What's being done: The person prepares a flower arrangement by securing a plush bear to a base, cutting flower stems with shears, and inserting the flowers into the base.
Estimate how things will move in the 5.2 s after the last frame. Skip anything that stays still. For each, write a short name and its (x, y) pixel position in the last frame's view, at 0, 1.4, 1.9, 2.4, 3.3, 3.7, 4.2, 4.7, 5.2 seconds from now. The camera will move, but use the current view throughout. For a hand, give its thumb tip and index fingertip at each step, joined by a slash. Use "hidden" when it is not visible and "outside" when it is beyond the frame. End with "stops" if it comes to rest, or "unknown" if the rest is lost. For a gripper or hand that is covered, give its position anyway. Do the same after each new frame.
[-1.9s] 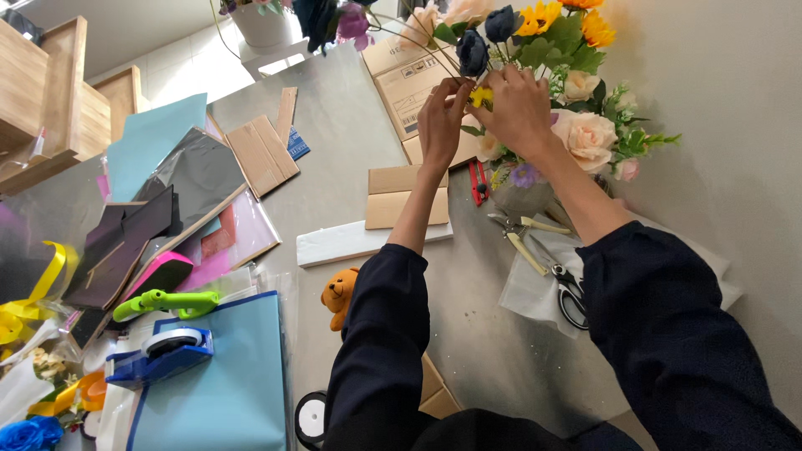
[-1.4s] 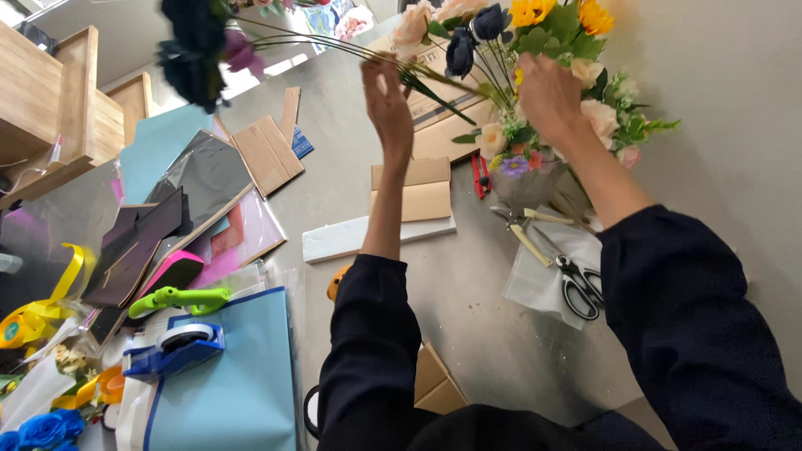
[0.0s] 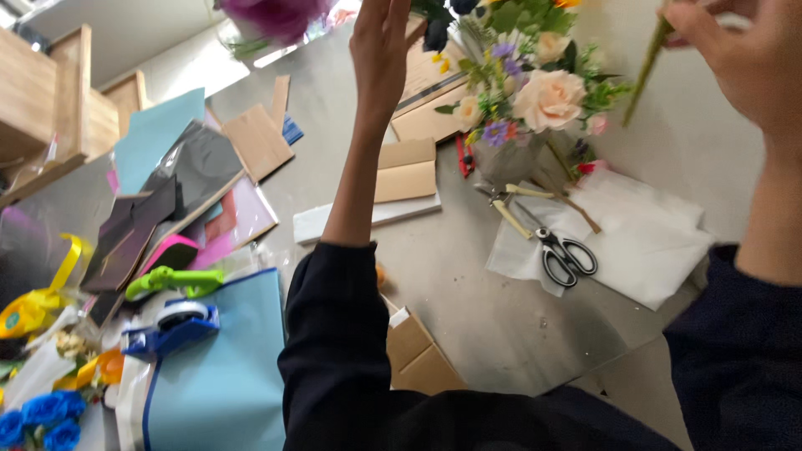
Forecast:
dark blue rose bunch: hidden (310, 218) (297, 207) (285, 240) (376, 301) (341, 188) (398, 197) (431, 198) (427, 216)
cream-handled pruning shears: (511, 205) (511, 205) (498, 198) (490, 209) (456, 308) (446, 303) (444, 288) (436, 290) (432, 335)
purple peony flower: (273, 15) hidden hidden (536, 108) stops
left hand: (406, 0)/outside (412, 356)/(428, 350) (375, 375)/(387, 356) (370, 379)/(380, 367) (364, 375)/(368, 372) (372, 348)/(371, 334) (393, 350)/(401, 324) (396, 348)/(403, 323) (408, 346)/(409, 318)
right hand: (689, 23)/(704, 7) (434, 376)/(429, 366) (489, 223)/(509, 203) (502, 212)/(509, 221) (459, 331)/(459, 330) (441, 329)/(452, 329) (440, 305)/(458, 311) (433, 316)/(453, 311) (436, 354)/(427, 322)

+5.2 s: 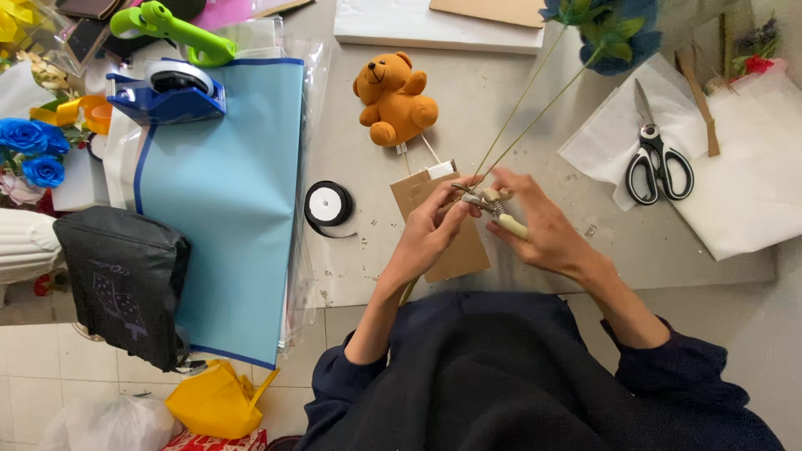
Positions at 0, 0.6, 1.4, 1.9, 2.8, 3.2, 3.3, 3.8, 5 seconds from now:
dark blue rose bunch: (608, 31) (625, 59) (582, 84) hidden hidden hidden hidden hidden hidden
single dark blue rose: hidden hidden hidden (559, 62) (559, 62) (559, 62) (559, 62) outside (578, 88)
cream-handled pruning shears: (491, 207) (493, 217) (497, 219) (527, 182) (568, 175) stops
left hand: (465, 209)/(476, 179) (475, 225)/(487, 186) (473, 222)/(483, 191) (432, 199)/(442, 175) (591, 190)/(577, 126) (498, 140)/(481, 126) (501, 148)/(481, 138) (504, 106)/(512, 111) (487, 232)/(495, 241)
right hand: (489, 228)/(495, 191) (481, 235)/(479, 211) (486, 235)/(486, 219) (505, 202)/(524, 200) (667, 116)/(640, 82) unknown

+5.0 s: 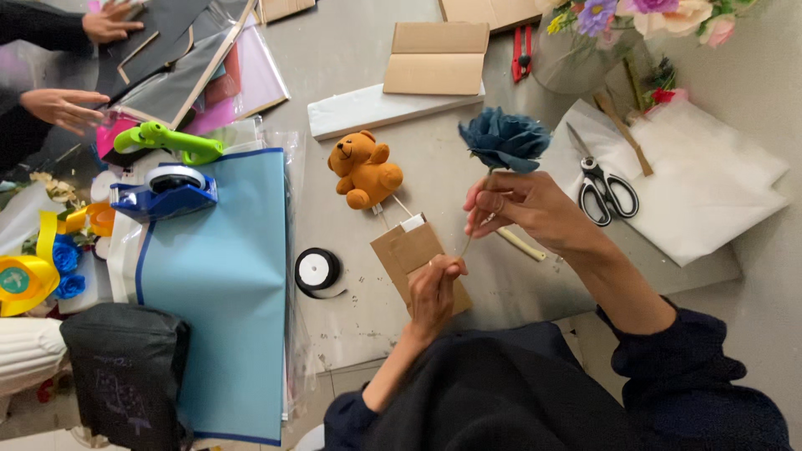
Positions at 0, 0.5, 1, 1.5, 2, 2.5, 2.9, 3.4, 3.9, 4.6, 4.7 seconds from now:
single dark blue rose: (504, 140) (504, 167) (503, 194) (474, 229) (445, 279) (442, 267) (452, 257) (449, 223) (446, 217) (442, 213) (439, 210)
left hand: (457, 271)/(467, 277) (443, 266)/(452, 272) (433, 272)/(447, 278) (420, 272)/(436, 283) (454, 283)/(463, 232) (472, 266)/(476, 260) (463, 274)/(449, 206) (450, 265)/(428, 215) (447, 256)/(421, 209) (441, 252)/(415, 209) (439, 251)/(410, 206)
right hand: (477, 201)/(468, 212) (474, 211)/(466, 211) (475, 231)/(468, 233) (463, 248)/(469, 250) (454, 280)/(445, 256) (461, 271)/(462, 268) (460, 252)/(493, 263) (461, 234)/(492, 253) (452, 231)/(479, 243) stops

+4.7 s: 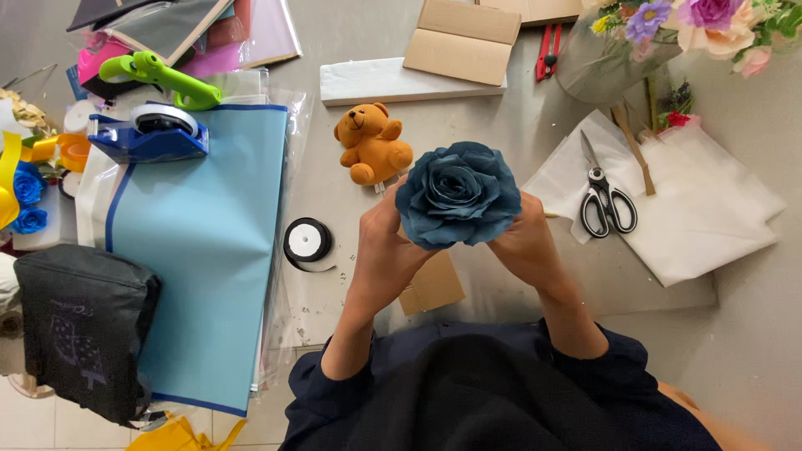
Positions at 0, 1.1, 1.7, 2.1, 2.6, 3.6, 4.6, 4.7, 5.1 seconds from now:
single dark blue rose: (457, 194) (450, 201) (421, 183) (438, 212) (446, 210) (514, 83) (504, 120) (496, 97) (457, 137)
plush bear on cardboard base: (372, 143) (372, 143) (372, 143) (372, 143) (372, 143) (370, 145) (366, 82) (366, 80) (367, 70)
left hand: (458, 235)/(435, 183) (475, 222)/(457, 166) (442, 192)/(443, 171) (481, 227)/(445, 174) (461, 264)/(440, 225) (412, 232)/(391, 213) (418, 198)/(389, 151) (418, 196)/(390, 151) (412, 188)/(387, 142)
right hand: (467, 215)/(486, 236) (458, 211)/(460, 215) (457, 218)/(449, 216) (459, 222)/(452, 225) (470, 239)/(468, 232) (472, 201)/(469, 196) (424, 165)/(414, 159) (419, 162)/(409, 156) (414, 163)/(405, 156)

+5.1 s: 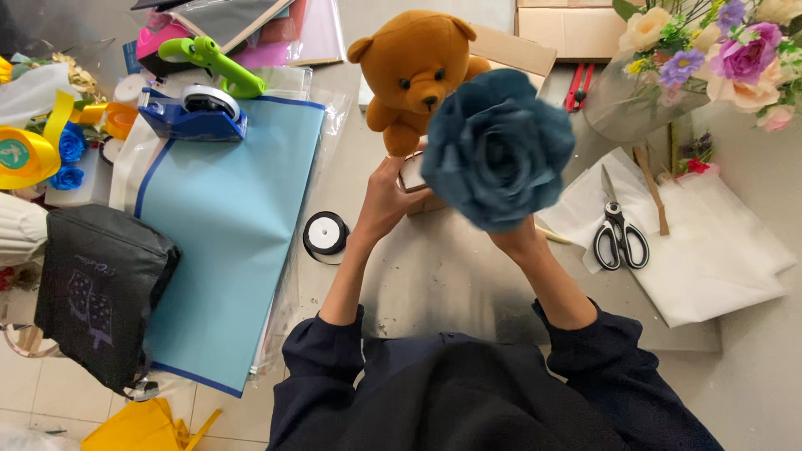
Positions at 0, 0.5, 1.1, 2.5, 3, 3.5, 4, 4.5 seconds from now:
single dark blue rose: (497, 148) (515, 102) (507, 107) (490, 130) (502, 135) (483, 150) (468, 164) (455, 161)
plush bear on cardboard base: (414, 79) (409, 83) (409, 85) (416, 87) (419, 89) (427, 91) stops
left hand: (440, 194)/(423, 148) (446, 197)/(432, 151) (447, 197)/(433, 152) (446, 194)/(427, 158) (447, 194)/(426, 158) (445, 196)/(426, 165) stops
right hand: (453, 167)/(445, 159) (454, 170)/(449, 158) (443, 166)/(447, 162) (463, 179)/(466, 183) (465, 182)/(470, 190) (458, 179)/(465, 199) (469, 178)/(473, 198) (467, 182)/(464, 171)

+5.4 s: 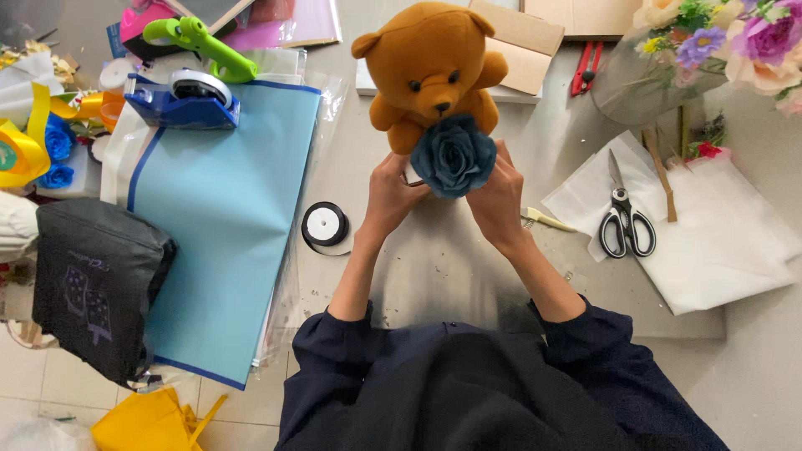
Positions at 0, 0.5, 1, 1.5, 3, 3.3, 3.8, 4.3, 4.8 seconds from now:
single dark blue rose: (452, 157) (449, 161) (441, 149) (403, 176) (390, 150) stops
plush bear on cardboard base: (429, 75) (418, 80) (406, 65) (359, 104) (388, 125) stops
cream rose sprig with leaves: hidden hidden hidden hidden (701, 10) (494, 156) (479, 184) (423, 148) (410, 155)
small white flower sprig: hidden hidden hidden hidden hidden hidden hidden (654, 12) (481, 152)
left hand: (441, 186)/(425, 158) (437, 188)/(422, 155) (436, 187)/(411, 140) (398, 212)/(399, 197) (518, 148)/(532, 100) (490, 197)/(506, 197) (455, 217)/(465, 212) (442, 182)/(459, 176) (429, 198)/(441, 178)
right hand: (462, 168)/(465, 167) (460, 169)/(464, 164) (519, 208)/(524, 200) (623, 210)/(623, 204) (789, 26)/outside (563, 108)/(551, 87) unknown

